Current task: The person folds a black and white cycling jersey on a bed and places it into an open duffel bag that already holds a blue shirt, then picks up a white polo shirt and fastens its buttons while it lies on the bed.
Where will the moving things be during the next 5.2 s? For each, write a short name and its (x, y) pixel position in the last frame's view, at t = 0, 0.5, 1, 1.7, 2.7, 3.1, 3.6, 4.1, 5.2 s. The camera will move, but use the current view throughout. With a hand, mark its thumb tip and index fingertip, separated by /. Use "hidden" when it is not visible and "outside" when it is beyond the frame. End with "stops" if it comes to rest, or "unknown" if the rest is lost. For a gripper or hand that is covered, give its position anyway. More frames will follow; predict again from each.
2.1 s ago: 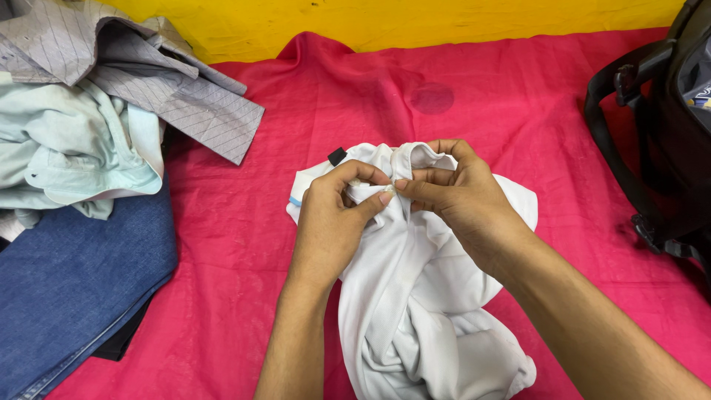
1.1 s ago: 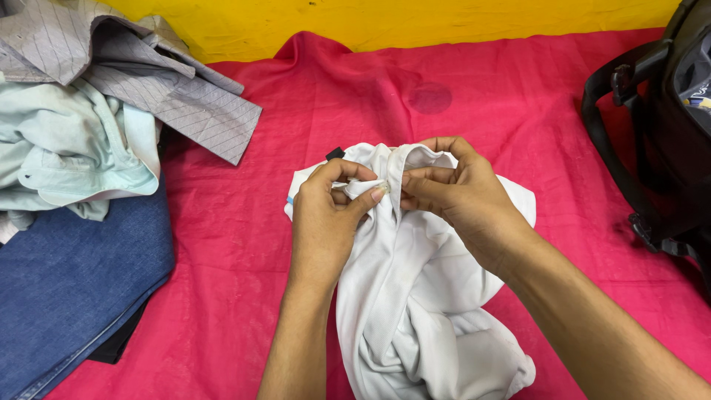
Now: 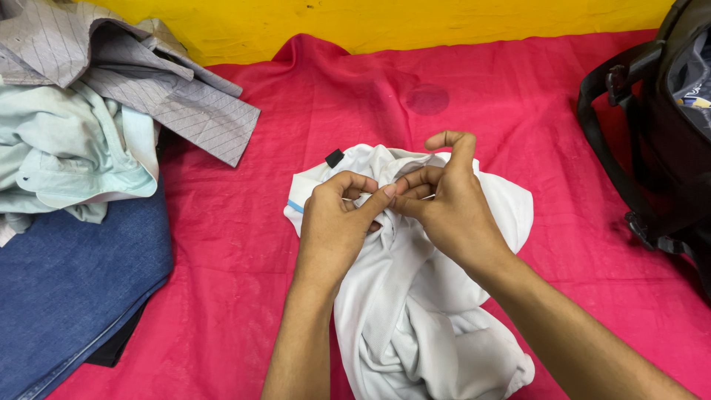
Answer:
left hand: (394, 186)/(381, 191) (377, 190)/(378, 195) (373, 191)/(375, 195) (375, 181)/(386, 175) (361, 209)/(354, 209) (366, 208)/(357, 220) (350, 163)/(347, 168) (358, 161)/(351, 149) (375, 177)/(372, 164)
right hand: (398, 194)/(430, 147) (387, 194)/(416, 146) (390, 193)/(409, 161) (384, 163)/(420, 147) (406, 173)/(434, 137) (409, 169)/(422, 149) (410, 158)/(399, 160) (397, 158)/(378, 157) (399, 180)/(390, 181)

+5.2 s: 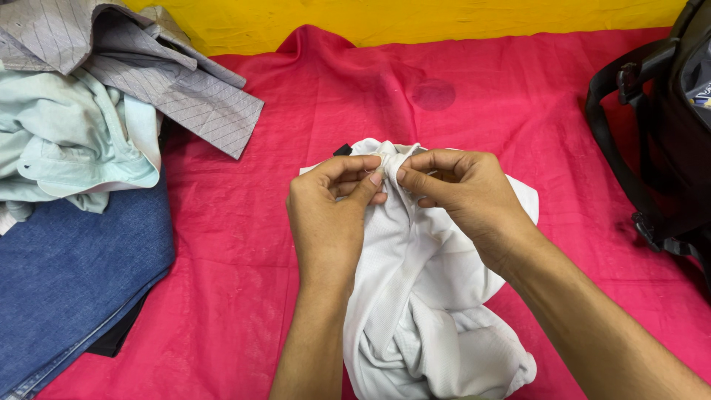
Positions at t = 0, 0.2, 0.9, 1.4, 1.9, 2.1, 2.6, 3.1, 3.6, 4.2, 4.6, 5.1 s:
left hand: (381, 172)/(378, 159) (383, 175)/(383, 160) (401, 167)/(388, 170) (376, 171)/(374, 175) (362, 169)/(364, 169) (372, 170)/(371, 167) (368, 168)/(362, 161) (397, 165)/(394, 163) (398, 183)/(403, 181) (373, 215)/(358, 205) (369, 227)/(359, 190) (342, 170)/(335, 160)
right hand: (405, 175)/(396, 177) (400, 183)/(397, 183) (396, 181)/(398, 182) (389, 181)/(391, 184) (381, 178)/(382, 183) (392, 175)/(388, 173) (393, 165)/(389, 174) (407, 146)/(397, 178) (417, 164)/(400, 179) (402, 185)/(395, 198) (411, 178)/(401, 194) (443, 140)/(427, 154)

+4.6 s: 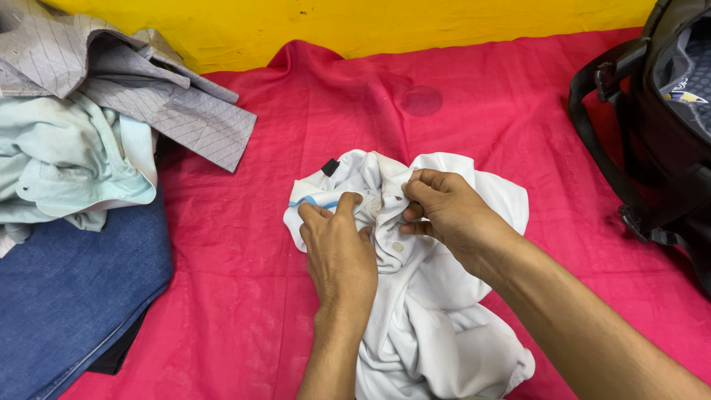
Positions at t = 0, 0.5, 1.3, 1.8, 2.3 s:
left hand: (365, 232)/(354, 196) (336, 178)/(328, 168) (379, 186)/(363, 179) (372, 171)/(354, 173) (362, 181)/(355, 171)
right hand: (403, 182)/(395, 198) (431, 144)/(417, 158) (412, 156)/(405, 137) (390, 174)/(394, 145) (389, 181)/(403, 153)

